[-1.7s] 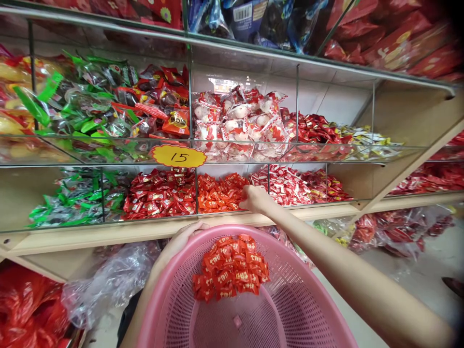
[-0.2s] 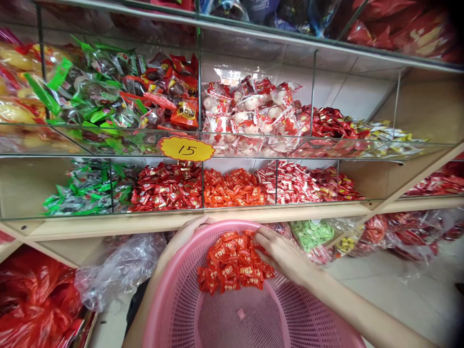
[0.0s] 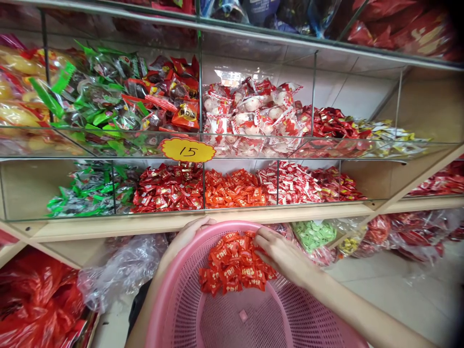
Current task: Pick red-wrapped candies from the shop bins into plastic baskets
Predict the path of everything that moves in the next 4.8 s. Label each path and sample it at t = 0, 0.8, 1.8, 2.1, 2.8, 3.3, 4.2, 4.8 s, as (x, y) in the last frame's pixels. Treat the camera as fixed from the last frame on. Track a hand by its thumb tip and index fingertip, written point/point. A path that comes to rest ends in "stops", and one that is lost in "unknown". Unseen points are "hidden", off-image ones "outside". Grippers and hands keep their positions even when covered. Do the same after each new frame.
pink plastic basket: (249, 293) (249, 293) (245, 296) (248, 301) (245, 303) (244, 304) (247, 293) (249, 299)
red-wrapped candy: hidden hidden (224, 196) (231, 187) (221, 277) (218, 274) hidden hidden
right hand: (259, 249)/(258, 253) (258, 234)/(253, 235) (217, 201)/(221, 197) (230, 191)/(233, 189) (224, 283)/(227, 277) (222, 276)/(222, 271) (228, 207)/(230, 208) (222, 209)/(230, 195)

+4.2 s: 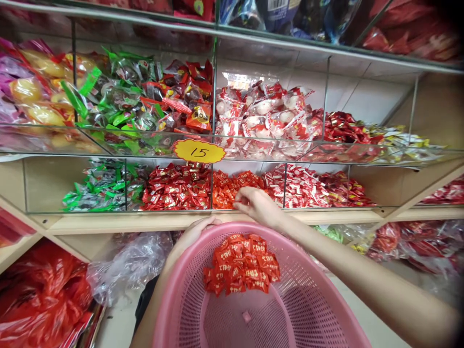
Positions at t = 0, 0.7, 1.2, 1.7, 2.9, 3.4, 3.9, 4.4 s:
pink plastic basket: (253, 294) (255, 300) hidden hidden (253, 304) (252, 307) stops
red-wrapped candy: hidden hidden (246, 199) (227, 223) (225, 227) (236, 276) (208, 313) (215, 311)
right hand: (235, 207)/(237, 208) (228, 210)/(236, 196) (243, 196)/(241, 200) (229, 226)/(228, 222) (224, 234)/(226, 226) (236, 285)/(233, 277) (214, 315)/(212, 314) (221, 321)/(218, 308)

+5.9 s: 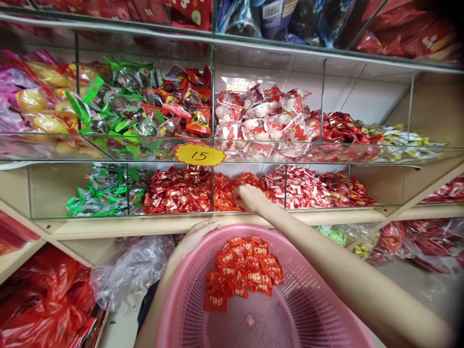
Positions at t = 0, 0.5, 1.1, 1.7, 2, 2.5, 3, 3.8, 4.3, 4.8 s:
pink plastic basket: (257, 295) (256, 297) (255, 300) (255, 304) (255, 305) (255, 307) (253, 302) (255, 299) (255, 297) (255, 304)
red-wrapped candy: (236, 194) (229, 226) (227, 232) (227, 236) (225, 263) (214, 291) (211, 289) (207, 292) stops
red-wrapped candy: hidden hidden hidden hidden hidden hidden hidden (230, 198) (240, 195) (224, 231)
right hand: (239, 198)/(237, 201) (234, 221)/(237, 225) (232, 228)/(235, 232) (223, 240)/(223, 233) (227, 268)/(224, 262) (214, 295)/(216, 294) (206, 297)/(214, 287) (232, 198)/(231, 199) (247, 190)/(249, 194) (233, 225)/(237, 229)

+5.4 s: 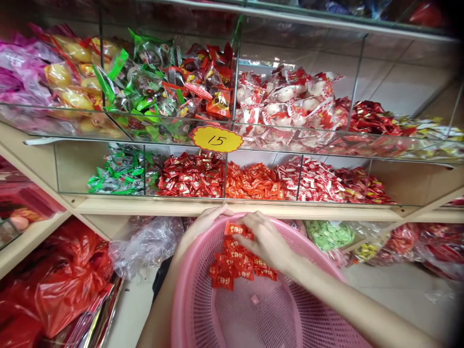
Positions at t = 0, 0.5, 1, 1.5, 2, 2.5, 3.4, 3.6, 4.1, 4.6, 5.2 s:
pink plastic basket: (262, 286) (263, 288) (264, 291) (263, 290) (263, 293) (262, 283) (263, 276) (263, 279) (264, 284) (261, 281) (261, 266)
red-wrapped candy: (235, 230) (208, 277) (230, 284) (217, 274) (216, 264) (218, 261) (218, 261) (218, 261) (218, 261) hidden hidden
red-wrapped candy: hidden hidden hidden hidden hidden hidden (248, 184) (251, 179) (244, 240) (219, 253) hidden
right hand: (234, 236)/(234, 230) (212, 275)/(212, 278) (237, 287)/(231, 280) (226, 277)/(219, 276) (220, 263)/(223, 265) (238, 228)/(237, 228) (247, 192)/(249, 187) (245, 183)/(250, 179) (244, 246)/(245, 240) (217, 257)/(219, 247) (252, 185)/(252, 177)

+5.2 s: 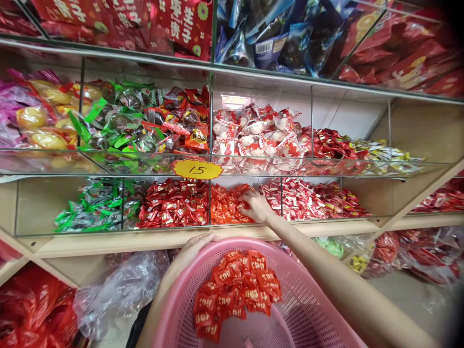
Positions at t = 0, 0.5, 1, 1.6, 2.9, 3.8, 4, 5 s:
pink plastic basket: (254, 304) (256, 315) (254, 314) (251, 319) (254, 325) (256, 317) (255, 313) (255, 313)
red-wrapped candy: hidden (246, 205) (247, 200) (222, 247) (219, 253) (217, 281) hidden hidden
right hand: (240, 208)/(239, 200) (240, 208)/(242, 203) (242, 200)/(244, 197) (218, 254)/(216, 244) (215, 260)/(216, 248) (208, 270)/(216, 260) (238, 228)/(241, 228) (264, 204)/(260, 205)

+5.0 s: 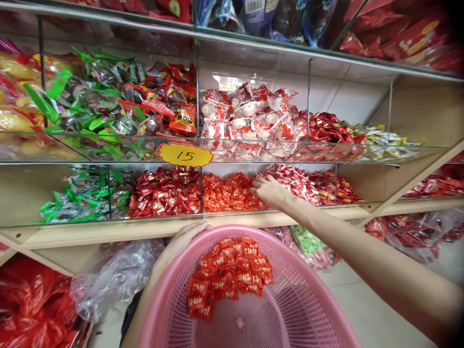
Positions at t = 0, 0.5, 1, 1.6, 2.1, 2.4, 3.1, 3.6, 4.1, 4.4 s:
red-wrapped candy: (254, 189) (237, 222) (205, 269) (207, 255) stops
red-wrapped candy: hidden hidden hidden hidden hidden hidden hidden (244, 194) (245, 187) (230, 235)
right hand: (256, 193)/(253, 194) (242, 228)/(239, 219) (209, 281)/(208, 270) (208, 264)/(213, 254) (249, 188)/(243, 188) (248, 194)/(237, 190) (244, 202)/(238, 196) (241, 199)/(240, 193) (242, 193)/(246, 188) (223, 242)/(225, 232)

